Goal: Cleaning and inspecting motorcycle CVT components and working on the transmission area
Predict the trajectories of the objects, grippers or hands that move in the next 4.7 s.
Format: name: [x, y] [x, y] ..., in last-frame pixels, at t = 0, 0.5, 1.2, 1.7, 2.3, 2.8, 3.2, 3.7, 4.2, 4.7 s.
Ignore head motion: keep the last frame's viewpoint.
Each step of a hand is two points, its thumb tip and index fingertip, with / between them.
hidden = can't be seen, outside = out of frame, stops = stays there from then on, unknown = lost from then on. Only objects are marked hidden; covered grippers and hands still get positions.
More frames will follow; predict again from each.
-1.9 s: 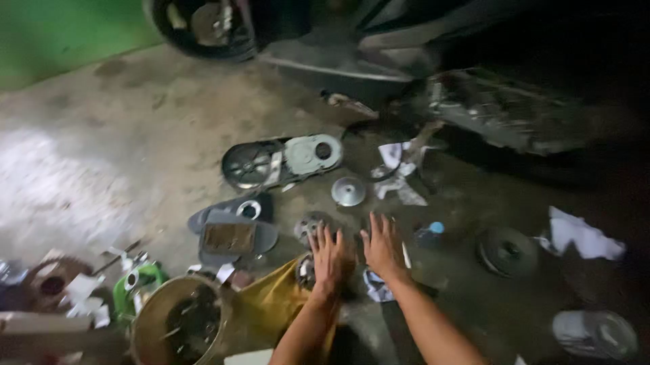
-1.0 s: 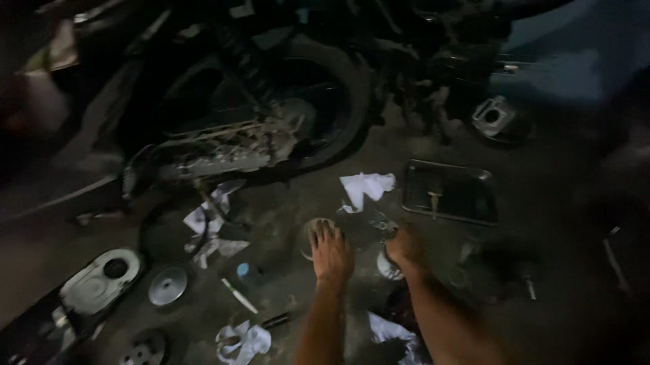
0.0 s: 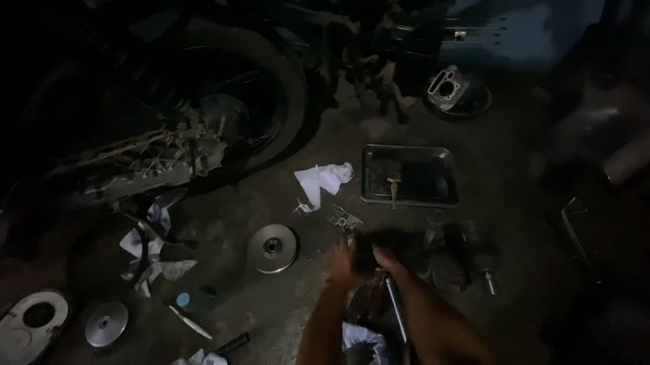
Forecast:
metal can of blue grease: [364, 259] [315, 266] outside outside outside outside outside [163, 360] [163, 354] [169, 353]
round metal can lid: [363, 250] [310, 256] outside outside outside outside outside [151, 362] [152, 355] [159, 355]
screwdriver: [234, 344] [234, 344] [234, 344] [234, 344] [234, 344] [230, 332] [178, 331] [165, 337] [164, 335] hidden
crumpled bluish-white rag: [201, 359] [201, 359] [201, 359] [201, 359] outside [255, 346] stops
left hand: [364, 247]/[353, 232] [327, 278]/[301, 245] outside outside outside [190, 355]/[141, 354] [203, 353]/[150, 346] [199, 348]/[145, 344] [202, 343]/[144, 336] [199, 354]/[157, 333]
right hand: [375, 241]/[370, 249] [318, 235]/[321, 234] [236, 326]/[237, 327] [223, 354]/[225, 349] [220, 364]/[225, 358] [249, 315]/[252, 305] [220, 310]/[221, 308] [205, 313]/[197, 311] [207, 311]/[194, 313] [212, 314]/[198, 313]

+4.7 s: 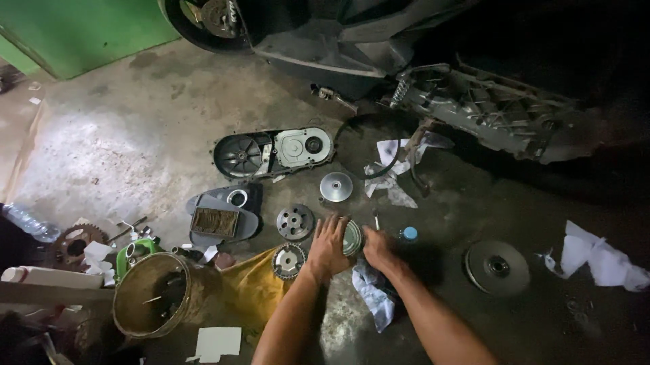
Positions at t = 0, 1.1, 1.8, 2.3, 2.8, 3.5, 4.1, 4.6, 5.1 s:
round metal can lid: [348, 238] [345, 234] [347, 230] [348, 227] [348, 225] [349, 230] [346, 228] [342, 228] [336, 221]
screwdriver: hidden [368, 234] [367, 229] [371, 228] [367, 228] [371, 233] [368, 231] [375, 244] [375, 255]
left hand: [352, 259]/[347, 218] [349, 257]/[337, 207] [356, 251]/[338, 212] [358, 248]/[341, 207] [360, 245]/[339, 206] [350, 250]/[344, 206] [354, 248]/[335, 207] [352, 248]/[337, 208] [351, 234]/[329, 202]
right hand: [368, 239]/[361, 228] [371, 237]/[369, 230] [368, 230]/[367, 231] [377, 234]/[372, 235] [370, 234]/[367, 231] [375, 236]/[373, 229] [375, 226]/[370, 227] [376, 246]/[375, 250] [367, 280]/[373, 277]

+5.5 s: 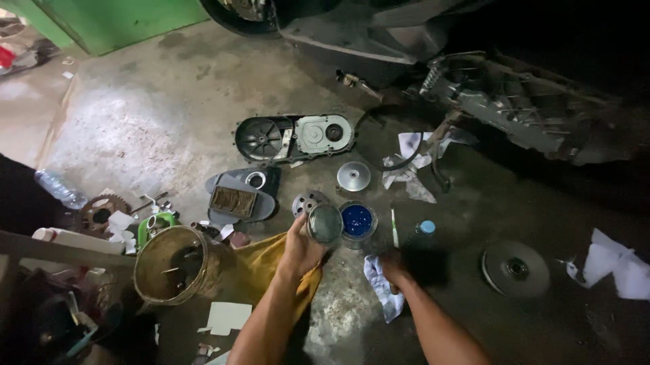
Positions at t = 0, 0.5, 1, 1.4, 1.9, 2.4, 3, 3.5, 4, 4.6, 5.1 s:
round metal can lid: [325, 224] [331, 263] [353, 272] stops
left hand: [305, 210]/[325, 210] [315, 248]/[332, 246] [336, 245]/[340, 254] [323, 233]/[327, 233] [294, 241]/[296, 240] [288, 240]/[289, 238] [288, 243]/[288, 241] [298, 264]/[295, 260] [300, 267]/[293, 259] [301, 263]/[292, 249] [299, 256]/[297, 250]
right hand: [376, 269]/[383, 270] [383, 262]/[390, 263] [390, 265]/[392, 264] [396, 218]/[396, 222] [353, 224]/[358, 225] [355, 223]/[363, 220] [364, 218]/[364, 224] [362, 218]/[356, 220] [343, 226]/[332, 223] [336, 250]/[323, 248] [360, 223]/[353, 225]

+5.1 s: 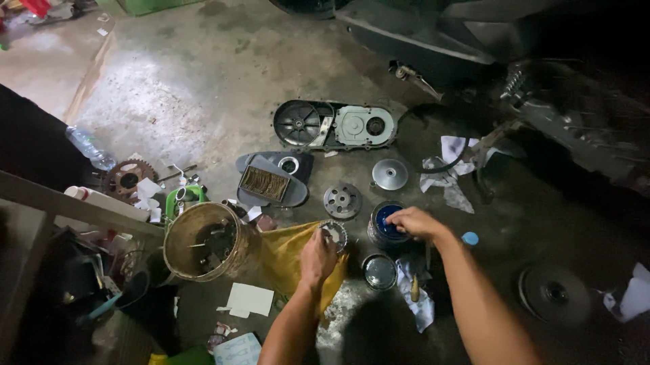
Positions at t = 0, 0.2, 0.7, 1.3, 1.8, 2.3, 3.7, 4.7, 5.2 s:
finned metal pulley face: [331, 236] [333, 235] [335, 235] [335, 235] [333, 238] [341, 221] [343, 209] [344, 210] [350, 211]
left hand: [330, 244]/[328, 238] [330, 246]/[325, 237] [330, 244]/[326, 236] [341, 246]/[320, 227] [350, 254]/[329, 218] [347, 225]/[339, 212] [341, 192]/[339, 206] [339, 192]/[342, 207] [350, 193]/[352, 205]
right hand: [395, 220]/[387, 222] [393, 226]/[385, 223] [392, 230]/[384, 228] [397, 222]/[389, 223] [395, 228]/[380, 226] [389, 219]/[376, 209] [361, 221]/[354, 218] [406, 215]/[406, 194] [400, 219]/[392, 204]

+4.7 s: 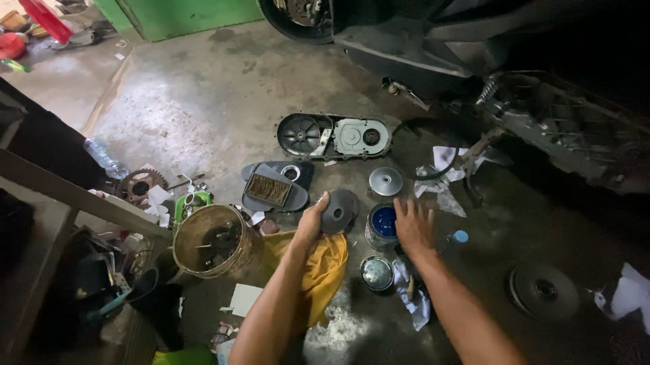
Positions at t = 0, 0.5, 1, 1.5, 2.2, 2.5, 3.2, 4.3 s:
left hand: [333, 194]/[337, 209] [343, 194]/[346, 207] [340, 182]/[337, 190] [339, 190]/[343, 201] [337, 191]/[340, 200] [338, 190]/[339, 198] [317, 186]/[329, 190] [330, 191]/[337, 196]
right hand: [399, 218]/[398, 198] [393, 221]/[386, 207] [388, 237]/[383, 233] [362, 224]/[352, 218] [346, 220]/[340, 210] [344, 219]/[340, 207] [397, 222]/[384, 212] [387, 237]/[366, 222]

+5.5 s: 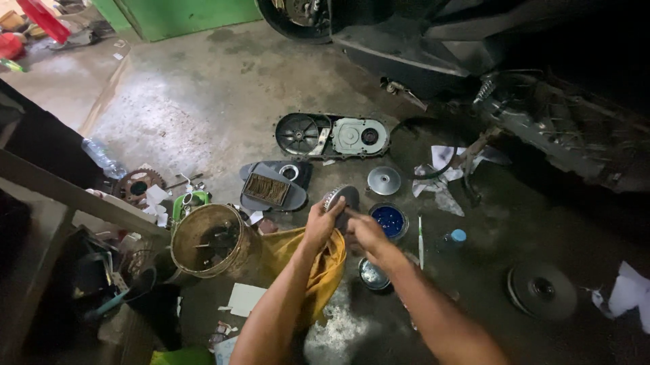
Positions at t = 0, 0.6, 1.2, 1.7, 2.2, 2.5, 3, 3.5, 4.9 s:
finned metal pulley face: [342, 204] [333, 218] [342, 201] [338, 208] [341, 205] [343, 200] [336, 203] [343, 202] [337, 231]
left hand: [349, 198]/[344, 210] [340, 211]/[333, 219] [345, 195]/[342, 202] [339, 196]/[337, 207] [342, 196]/[340, 206] [341, 192]/[340, 202] [339, 194]/[335, 203] [338, 193]/[337, 200] [338, 218]/[338, 224]
right hand: [348, 227]/[341, 216] [362, 228]/[343, 223] [348, 210]/[347, 207] [353, 229]/[352, 225] [346, 222]/[341, 220] [352, 208]/[346, 204] [359, 217]/[341, 207] [353, 205]/[357, 209] [337, 242]/[341, 241]

